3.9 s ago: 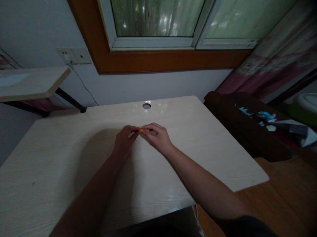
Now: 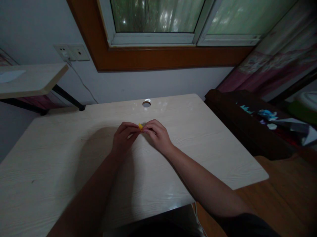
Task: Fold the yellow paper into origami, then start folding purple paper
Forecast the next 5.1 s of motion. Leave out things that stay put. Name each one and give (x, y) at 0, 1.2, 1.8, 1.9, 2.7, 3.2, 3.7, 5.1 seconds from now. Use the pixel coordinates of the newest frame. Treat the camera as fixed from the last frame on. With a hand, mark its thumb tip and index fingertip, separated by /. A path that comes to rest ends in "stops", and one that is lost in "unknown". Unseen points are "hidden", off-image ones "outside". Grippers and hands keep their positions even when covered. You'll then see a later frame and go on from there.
left hand: (140, 132)/(140, 131) (138, 131)/(139, 130) (138, 131)/(139, 130) (138, 131)/(139, 131) (139, 131)/(137, 129) (140, 131)/(132, 123) (141, 132)/(137, 128) (140, 130)/(138, 129)

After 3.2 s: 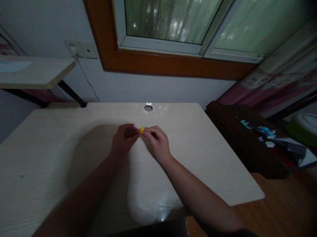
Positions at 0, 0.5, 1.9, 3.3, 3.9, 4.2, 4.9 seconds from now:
left hand: (140, 136)/(132, 126) (141, 136)/(137, 132) stops

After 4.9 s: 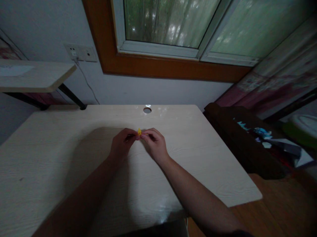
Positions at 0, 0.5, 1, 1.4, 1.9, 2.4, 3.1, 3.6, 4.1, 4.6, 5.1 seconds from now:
left hand: (138, 136)/(136, 135) (138, 136)/(136, 135) (138, 136)/(137, 135) (138, 136)/(137, 135) (138, 136)/(136, 135) (138, 136)/(136, 135) (139, 137)/(134, 133) (138, 136)/(131, 131) (139, 136)/(135, 132) (136, 137)/(138, 136) (137, 137)/(139, 136)

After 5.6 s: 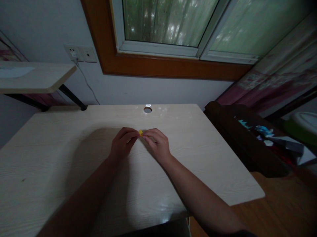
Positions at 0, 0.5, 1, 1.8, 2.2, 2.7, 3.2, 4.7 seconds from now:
left hand: (137, 137)/(139, 136) (139, 136)/(139, 135) (140, 137)/(139, 135) (140, 136)/(138, 135) (139, 136)/(134, 132) (138, 134)/(129, 127) (138, 135)/(129, 128) (138, 135)/(131, 130)
right hand: (144, 137)/(141, 137) (146, 136)/(142, 137) (144, 136)/(143, 136) (143, 136)/(145, 136) (143, 136)/(145, 135) (143, 136)/(145, 131) (142, 136)/(141, 137) (142, 136)/(142, 136)

